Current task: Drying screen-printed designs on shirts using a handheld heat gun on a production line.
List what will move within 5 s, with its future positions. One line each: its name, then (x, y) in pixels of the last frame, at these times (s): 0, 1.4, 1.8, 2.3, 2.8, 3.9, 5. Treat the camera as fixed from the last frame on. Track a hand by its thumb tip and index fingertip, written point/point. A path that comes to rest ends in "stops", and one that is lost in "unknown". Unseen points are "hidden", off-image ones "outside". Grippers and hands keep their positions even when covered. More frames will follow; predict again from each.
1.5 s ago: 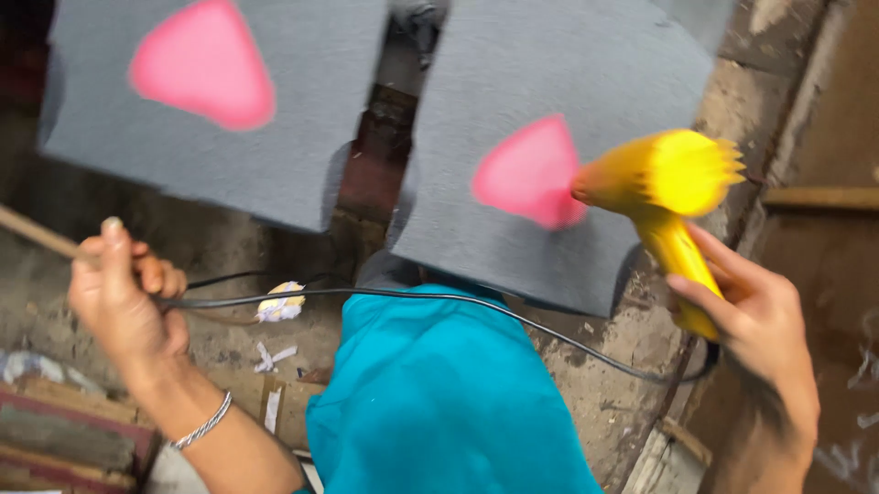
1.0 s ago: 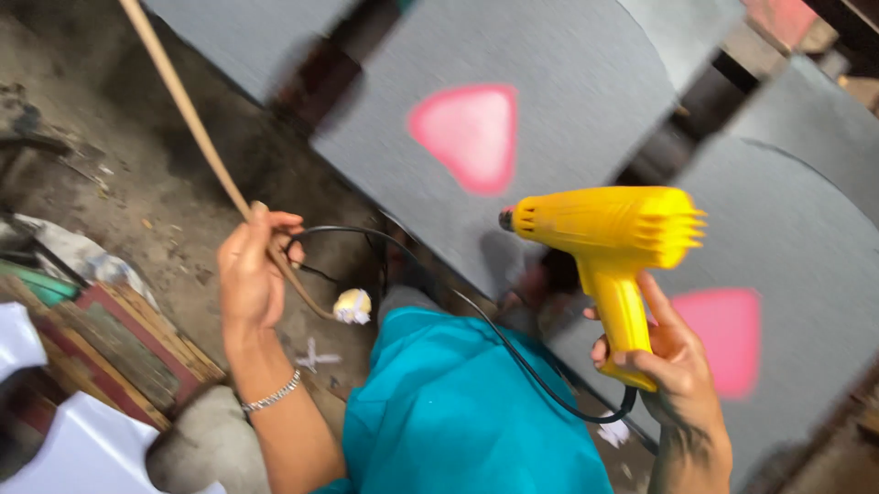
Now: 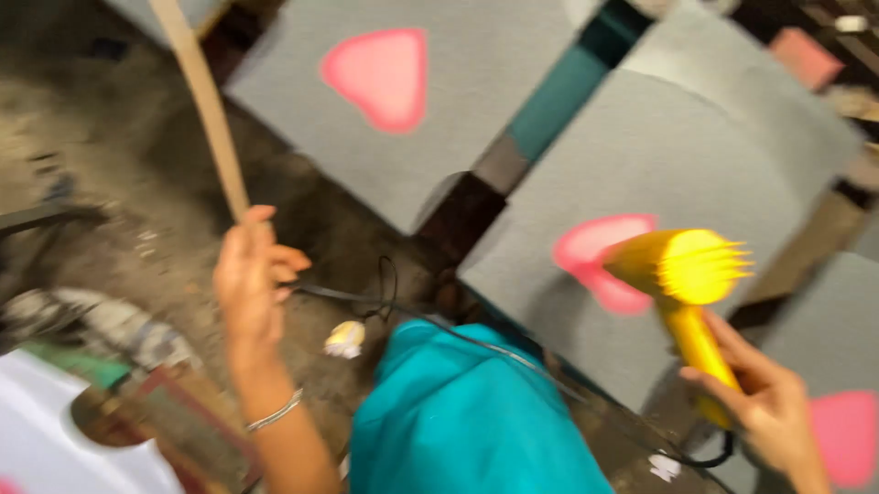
yellow heat gun: (681, 285) hidden (637, 267) (651, 296) (656, 267) (682, 312) (693, 319)
tan extension cord: (239, 206) (257, 236) (244, 254) (253, 249) (266, 240) (284, 232) (294, 230)
left hand: (268, 224)/(278, 220) (291, 234)/(293, 254) (272, 242)/(261, 279) (291, 239)/(273, 282) (305, 250)/(282, 273) (317, 244)/(296, 264) (324, 241)/(316, 256)

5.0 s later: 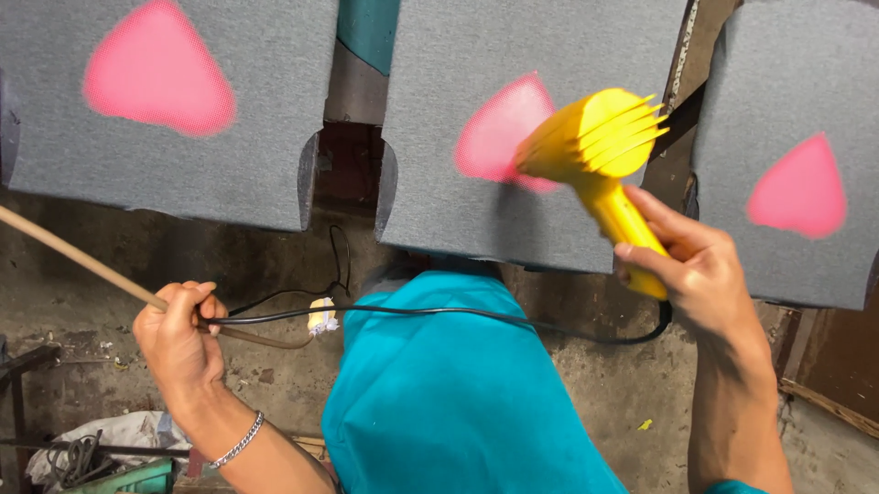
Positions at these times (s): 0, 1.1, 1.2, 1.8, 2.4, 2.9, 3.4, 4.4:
yellow heat gun: (596, 162) (612, 77) (624, 95) (544, 109) (572, 76) (571, 50) (627, 78) (537, 114)
tan extension cord: (157, 302) (150, 314) (142, 320) (148, 327) (146, 319) (119, 330) (80, 316) outside
left hand: (203, 291)/(200, 312) (195, 298)/(194, 328) (191, 295)/(185, 336) (195, 301)/(185, 347) (202, 300)/(207, 331) (152, 303)/(187, 337) (98, 307)/(90, 278) outside/(21, 315)
right hand: (621, 254)/(627, 189) (622, 173)/(641, 108) (637, 187)/(652, 119) (589, 191)/(584, 126) (606, 152)/(605, 90) (595, 148)/(606, 81) (653, 167)/(657, 102) (581, 201)/(580, 138)

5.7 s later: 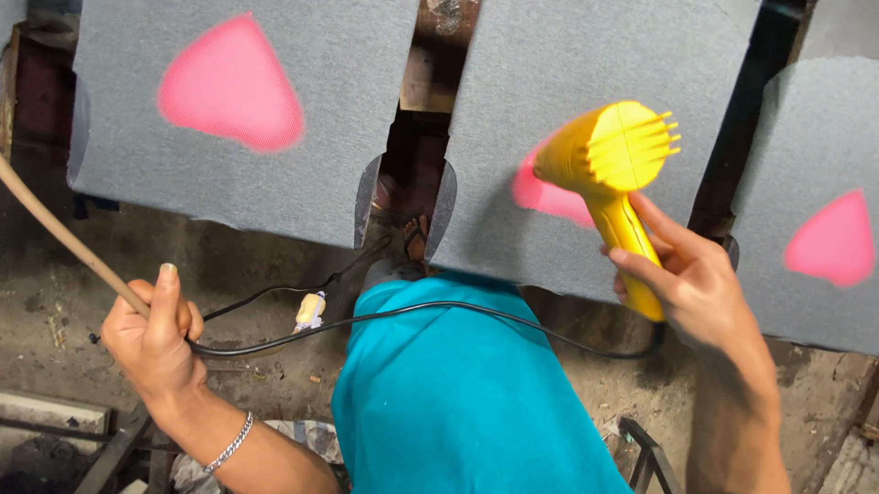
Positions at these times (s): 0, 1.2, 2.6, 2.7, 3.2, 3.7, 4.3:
yellow heat gun: (608, 174) (599, 187) (661, 118) (667, 115) (662, 147) (679, 159) (660, 223)
tan extension cord: (130, 296) (151, 279) (153, 262) (150, 266) (155, 271) (170, 260) (185, 256)
left hand: (169, 267)/(164, 326) (193, 249)/(179, 310) (194, 239)/(183, 296) (193, 240)/(181, 298) (196, 245)/(184, 298) (213, 236)/(197, 290) (226, 234)/(207, 286)
right hand: (620, 264)/(628, 195) (621, 264)/(621, 198) (646, 201)/(668, 142) (649, 195)/(674, 136) (665, 219)/(678, 159) (663, 240)/(682, 184) (653, 299)/(669, 242)

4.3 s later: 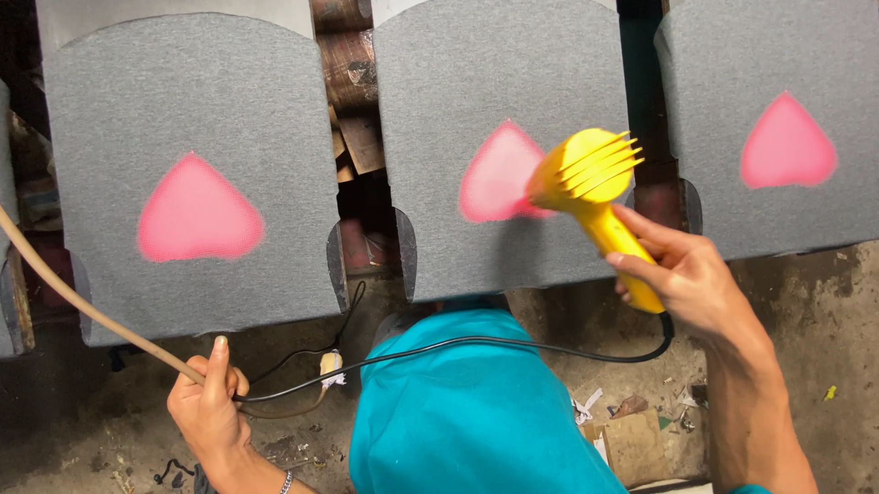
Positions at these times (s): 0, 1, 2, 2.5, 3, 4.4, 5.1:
yellow heat gun: (588, 192) (592, 185) (606, 137) (548, 164) (374, 170) (115, 264) (98, 266)
tan extension cord: (190, 372) (191, 371) (136, 397) (122, 442) outside outside outside
left hand: (221, 340)/(216, 392) (220, 340)/(219, 390) (137, 391)/(176, 389) (122, 420)/(166, 435) outside outside outside
right hand: (608, 262)/(606, 206) (618, 257)/(618, 202) (629, 204)/(623, 152) (600, 212)/(579, 165) (417, 269)/(399, 198) (111, 339)/(144, 267) (96, 339)/(127, 268)

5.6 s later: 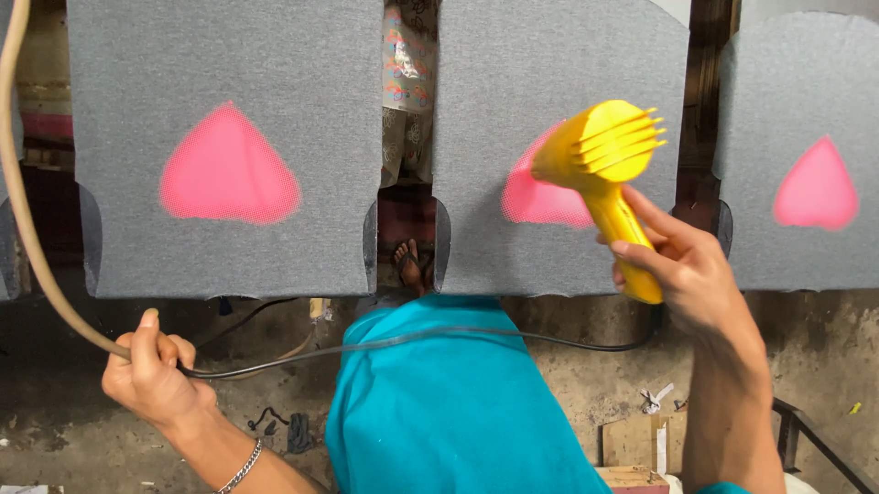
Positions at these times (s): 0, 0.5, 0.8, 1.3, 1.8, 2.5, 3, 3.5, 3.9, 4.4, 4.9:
yellow heat gun: (600, 167) (617, 190) (623, 177) (629, 115) (646, 131) (650, 155) (636, 202) (650, 210) (656, 226) (687, 211) (690, 202)
tan extension cord: (117, 350) (112, 353) (113, 356) (120, 348) (119, 349) (129, 343) (141, 322) (147, 318) (149, 313) (142, 316) (133, 335)
left hand: (150, 319)/(162, 370) (145, 322)/(157, 373) (145, 323)/(159, 374) (153, 322)/(164, 371) (155, 319)/(168, 369) (162, 314)/(172, 364) (175, 298)/(183, 347) (182, 292)/(189, 343) (185, 289)/(188, 336) (180, 290)/(182, 341) (172, 306)/(173, 357)
right hand: (619, 255)/(621, 193) (643, 260)/(639, 198) (642, 248)/(637, 185) (633, 200)/(643, 142) (657, 205)/(661, 146) (668, 230)/(668, 169) (660, 277)/(659, 219) (661, 293)/(665, 235) (666, 306)/(670, 250) (689, 287)/(698, 231) (700, 270)/(705, 215)

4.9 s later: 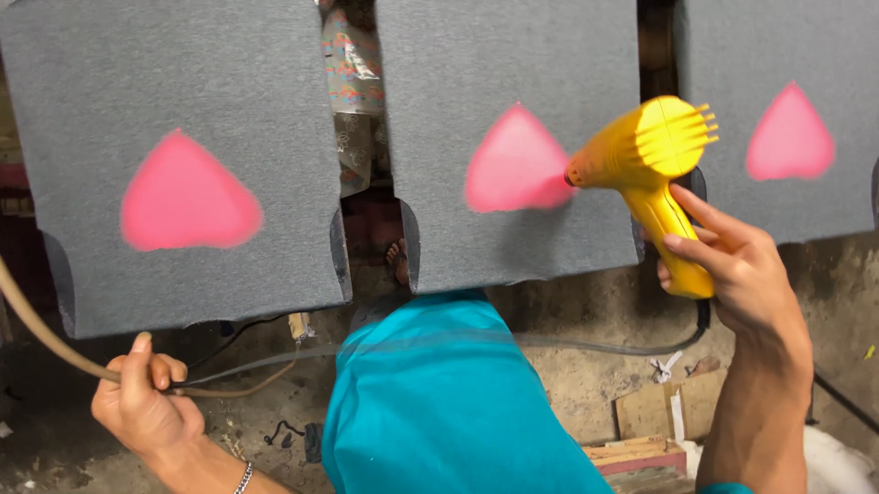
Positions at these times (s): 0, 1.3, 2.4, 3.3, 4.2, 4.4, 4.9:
yellow heat gun: (646, 167) (285, 220) (81, 260) (55, 215) (61, 197) (87, 218) (61, 156)
tan extension cord: (106, 373) outside outside outside outside outside outside
left hand: (143, 340)/(150, 389) outside outside outside outside outside outside
right hand: (662, 237)/(664, 179) (340, 288)/(323, 217) (86, 344)/(118, 268) (62, 315)/(100, 241) (73, 299)/(113, 225) (89, 307)/(127, 232) (67, 265)/(129, 189)

